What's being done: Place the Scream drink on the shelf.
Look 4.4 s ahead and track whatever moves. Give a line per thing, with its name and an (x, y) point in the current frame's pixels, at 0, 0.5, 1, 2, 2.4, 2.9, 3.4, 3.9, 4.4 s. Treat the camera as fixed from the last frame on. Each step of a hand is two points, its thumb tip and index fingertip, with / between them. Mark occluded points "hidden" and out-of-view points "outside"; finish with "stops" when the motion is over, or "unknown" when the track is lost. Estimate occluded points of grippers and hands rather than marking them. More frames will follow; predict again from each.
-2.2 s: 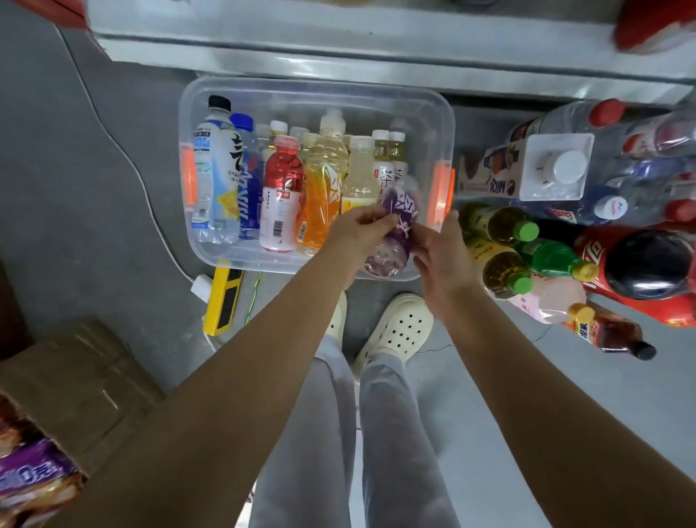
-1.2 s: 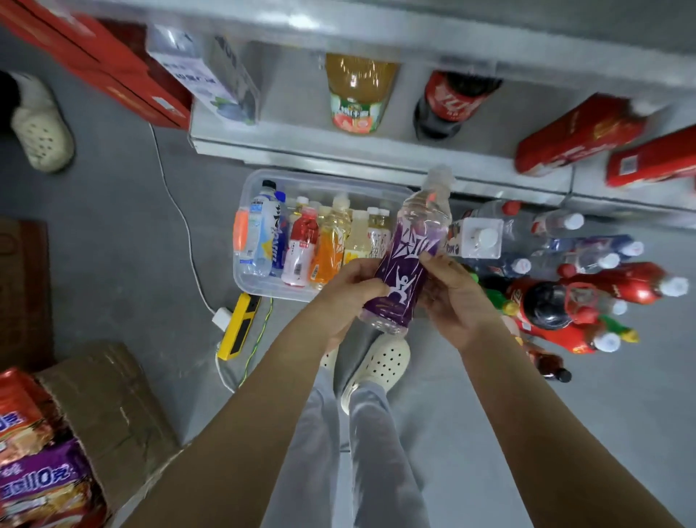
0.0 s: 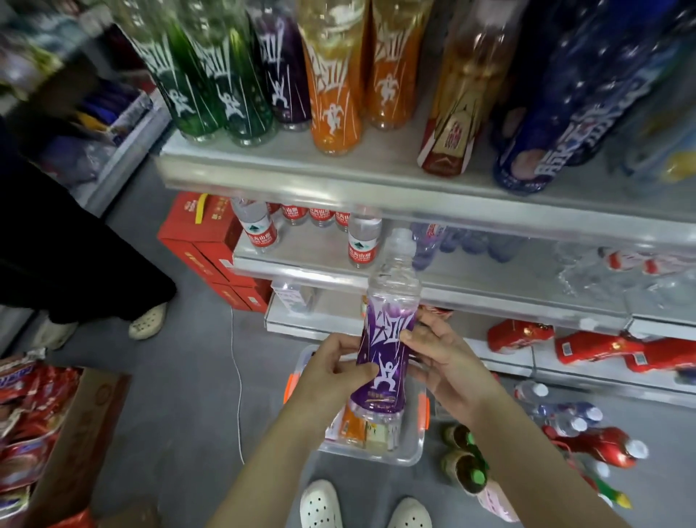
purple Scream drink bottle: (387, 332) (419, 370) (125, 185) (212, 29) (226, 31) (233, 31) stops
left hand: (374, 370)/(370, 352) (383, 367)/(366, 333) (259, 271)/(245, 232) (265, 118)/(249, 84) (270, 125)/(266, 104) (283, 131)/(259, 103) (280, 136)/(251, 94) (280, 136)/(260, 114) (280, 135)/(263, 120)
right hand: (399, 336)/(394, 316) (415, 319)/(411, 280) (286, 219)/(288, 189) (273, 90)/(284, 65) (311, 92)/(355, 62) (330, 106)/(357, 75) (330, 110)/(359, 80) (325, 116)/(365, 87) (326, 122)/(366, 95)

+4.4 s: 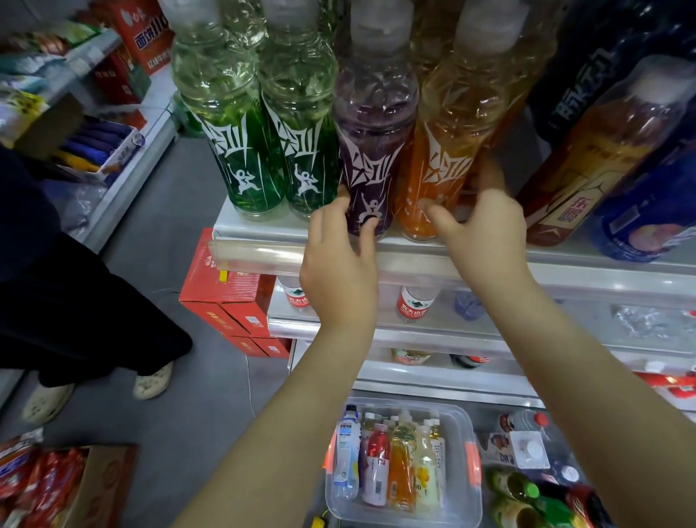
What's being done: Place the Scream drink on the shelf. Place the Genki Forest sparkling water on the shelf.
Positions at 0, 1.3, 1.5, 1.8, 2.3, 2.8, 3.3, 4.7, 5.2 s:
purple Scream drink bottle: (373, 131) hidden hidden hidden hidden hidden (369, 174) stops
Genki Forest sparkling water bottle: (348, 453) (348, 453) (348, 453) (348, 453) (356, 449) (427, 476) outside hidden hidden
left hand: (370, 215)/(346, 197) (383, 501)/(379, 486) (373, 496)/(351, 484) (370, 486)/(342, 470) (370, 469)/(355, 474) (436, 523)/(436, 502) outside unknown
right hand: (424, 198)/(463, 165) (454, 474)/(439, 466) (436, 484)/(420, 477) (409, 474)/(399, 472) (418, 465)/(406, 469) (432, 480)/(422, 473) outside unknown

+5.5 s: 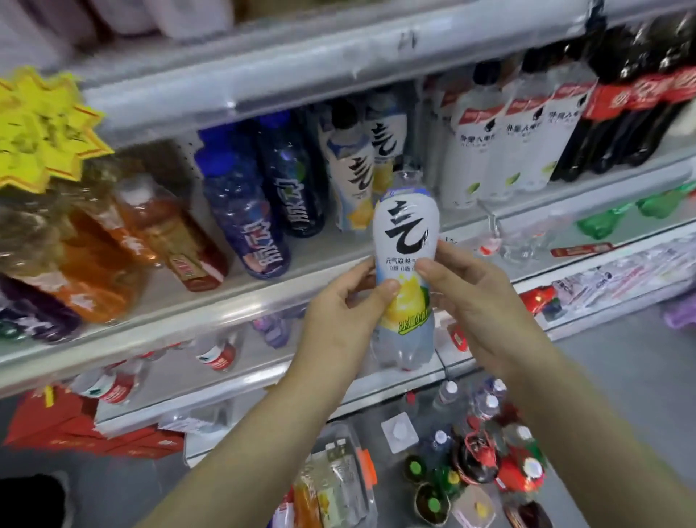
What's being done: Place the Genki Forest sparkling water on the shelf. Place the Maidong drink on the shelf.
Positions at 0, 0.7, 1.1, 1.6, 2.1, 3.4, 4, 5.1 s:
Genki Forest sparkling water bottle: (405, 267) (406, 159) (398, 157) stops
left hand: (395, 284)/(390, 258) (382, 219)/(377, 200) (366, 215)/(339, 193) (362, 217)/(339, 198) (361, 219)/(343, 198) (353, 252)/(346, 232) (209, 472)/(210, 452) outside
right hand: (417, 266)/(404, 245) (409, 180)/(411, 160) (407, 179)/(405, 156) (401, 215)/(406, 170) (398, 216)/(404, 178) (406, 229)/(402, 213) (286, 425)/(285, 419) (277, 514)/(285, 506)

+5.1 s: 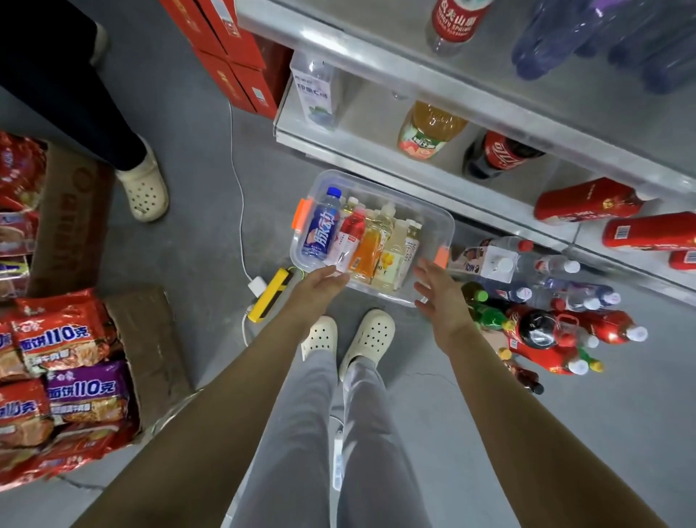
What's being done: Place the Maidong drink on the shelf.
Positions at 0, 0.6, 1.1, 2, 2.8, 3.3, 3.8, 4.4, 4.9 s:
orange Scream drink bottle: (372, 244) (372, 244) (378, 233) (396, 255) outside hidden hidden hidden hidden
left hand: (348, 273)/(339, 265) (378, 263)/(363, 255) (382, 257)/(359, 243) (395, 270)/(390, 265) unknown
right hand: (420, 262)/(417, 258) (411, 249)/(408, 251) (409, 241)/(405, 243) (407, 253)/(400, 251) unknown

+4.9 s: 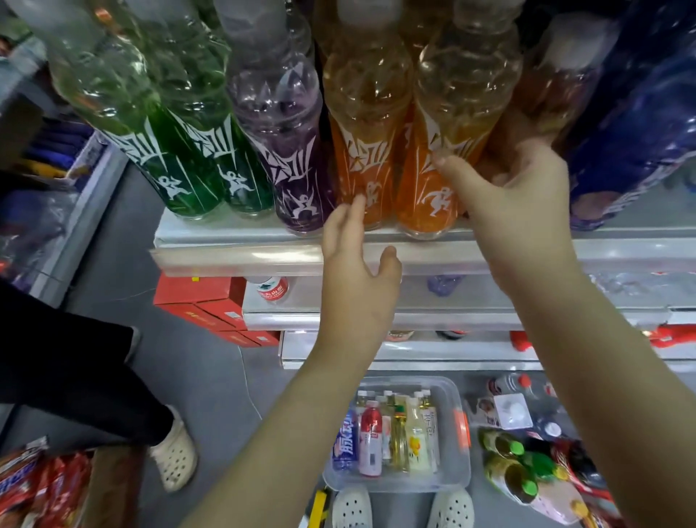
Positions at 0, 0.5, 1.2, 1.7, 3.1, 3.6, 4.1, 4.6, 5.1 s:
orange Scream drink bottle: (451, 125) (446, 116) (448, 118) (450, 120) (453, 111) stops
red vitamin water bottle with pink label: (370, 439) (370, 439) (370, 439) (370, 439) (370, 439) (370, 439) (371, 429) (388, 444) outside
left hand: (387, 245)/(363, 191) (384, 243)/(359, 195) (391, 245)/(357, 196) (397, 249)/(358, 200) (350, 420)/(351, 410) (365, 472)/(358, 464) (385, 457)/(361, 444) (395, 460)/(389, 453) outside
right hand: (437, 146)/(462, 122) (440, 138)/(454, 134) (432, 167)/(472, 135) (440, 191)/(456, 180) (434, 412)/(426, 394) (421, 461)/(417, 452) (434, 455)/(429, 451) (421, 447)/(419, 443) outside

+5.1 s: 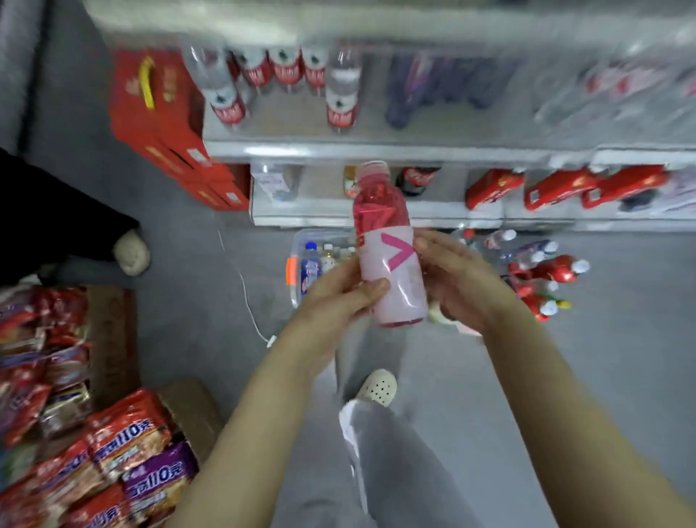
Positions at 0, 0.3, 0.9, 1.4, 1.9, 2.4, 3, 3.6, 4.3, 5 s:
red vitamin water bottle with pink label: (387, 246) (537, 192) hidden hidden hidden hidden hidden hidden hidden hidden
left hand: (393, 293)/(386, 262) (504, 271)/(502, 211) unknown
right hand: (410, 246)/(395, 239) (599, 202)/(568, 196) unknown

